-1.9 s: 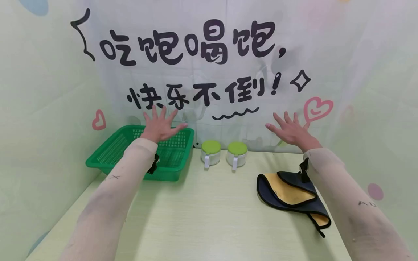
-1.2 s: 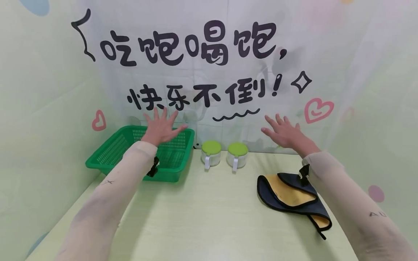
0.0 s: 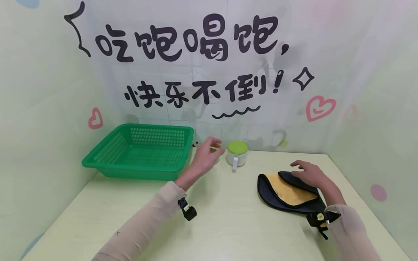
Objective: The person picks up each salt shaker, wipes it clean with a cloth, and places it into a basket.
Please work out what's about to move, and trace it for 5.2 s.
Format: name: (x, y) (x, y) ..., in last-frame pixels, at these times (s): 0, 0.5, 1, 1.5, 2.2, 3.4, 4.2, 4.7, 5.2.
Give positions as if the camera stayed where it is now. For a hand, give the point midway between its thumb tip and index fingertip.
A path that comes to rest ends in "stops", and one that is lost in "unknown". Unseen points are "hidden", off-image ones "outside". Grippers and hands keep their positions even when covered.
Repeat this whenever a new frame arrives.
salt shaker with green lid: (237, 154) (237, 154) (237, 154) (237, 154) (237, 156) (240, 161) (253, 153) (256, 147) (255, 146)
navy and yellow cloth: (291, 193) (291, 193) (290, 193) (289, 190) (290, 181) (299, 178) (284, 184) (274, 188) (273, 194)
left hand: (217, 144) (222, 154) (225, 155) (227, 158) (233, 165) (231, 163) (240, 157) stops
right hand: (284, 168) (300, 176) (298, 178) (295, 168) (293, 157) (295, 150) (267, 154) (252, 160) (248, 168)

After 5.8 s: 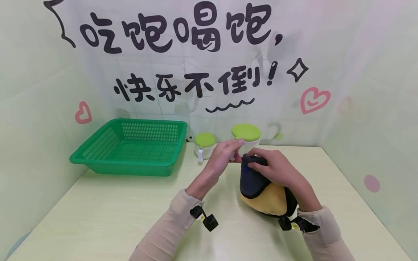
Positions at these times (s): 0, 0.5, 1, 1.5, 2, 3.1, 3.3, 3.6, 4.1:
salt shaker with green lid: (246, 138) (245, 141) (243, 139) (243, 139) (240, 138) stops
navy and yellow cloth: (266, 188) (265, 187) (266, 189) (264, 181) (265, 188) (261, 188) (263, 188) (262, 186) (260, 181)
left hand: (233, 148) (233, 148) (230, 143) (230, 144) (227, 142) stops
right hand: (241, 162) (242, 161) (241, 163) (244, 154) (241, 162) (240, 161) (240, 162) (242, 158) (246, 151)

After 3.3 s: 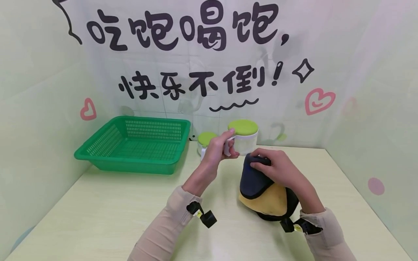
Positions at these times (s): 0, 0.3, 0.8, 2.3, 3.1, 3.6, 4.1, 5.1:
navy and yellow cloth: (266, 188) (266, 186) (265, 181) (265, 179) (267, 181) (267, 190) (271, 191) (273, 184)
right hand: (244, 162) (246, 157) (250, 151) (253, 148) (253, 150) (245, 162) (249, 161) (254, 154)

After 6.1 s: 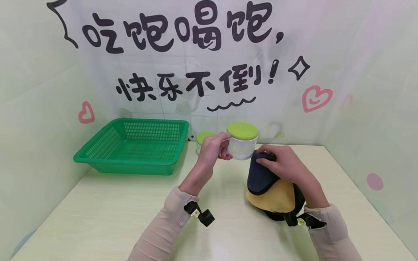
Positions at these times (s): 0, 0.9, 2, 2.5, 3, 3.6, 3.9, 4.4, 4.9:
salt shaker with green lid: (242, 140) (245, 142) (246, 145) (246, 143) (247, 149) (244, 154) (247, 161) (250, 171) (251, 175)
navy and yellow cloth: (273, 187) (273, 175) (273, 178) (276, 185) (275, 179) (275, 187) (274, 190) (270, 199) (271, 200)
left hand: (221, 143) (222, 144) (222, 145) (221, 143) (220, 146) (216, 150) (217, 152) (225, 153) (226, 154)
right hand: (250, 158) (259, 145) (261, 143) (256, 151) (260, 146) (255, 151) (254, 153) (248, 158) (245, 160)

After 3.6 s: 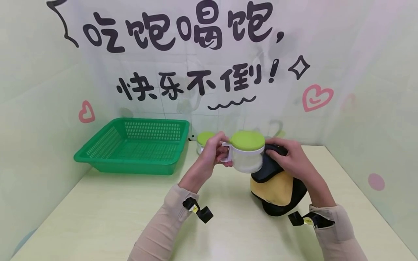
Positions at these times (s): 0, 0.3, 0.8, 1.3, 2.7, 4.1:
salt shaker with green lid: (248, 151) (250, 157) (254, 167) (254, 171) (241, 147) (244, 133)
navy and yellow cloth: (278, 183) (277, 186) (274, 194) (275, 195) (273, 177) (262, 180)
left hand: (219, 147) (220, 149) (228, 150) (229, 151) (212, 138) (230, 140)
right hand: (257, 148) (257, 150) (251, 154) (248, 157) (255, 143) (243, 149)

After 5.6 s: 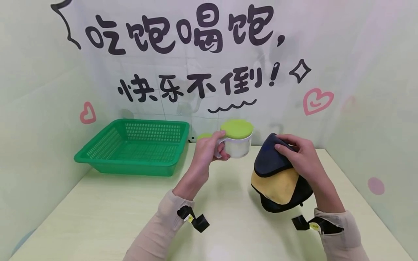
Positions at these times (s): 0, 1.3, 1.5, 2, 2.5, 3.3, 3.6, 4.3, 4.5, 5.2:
salt shaker with green lid: (236, 138) (138, 140) (135, 140) (137, 144) (135, 142) stops
left hand: (217, 141) (125, 132) (123, 132) (125, 136) (124, 141) (127, 143) (125, 139) (167, 126) (182, 132) (194, 153)

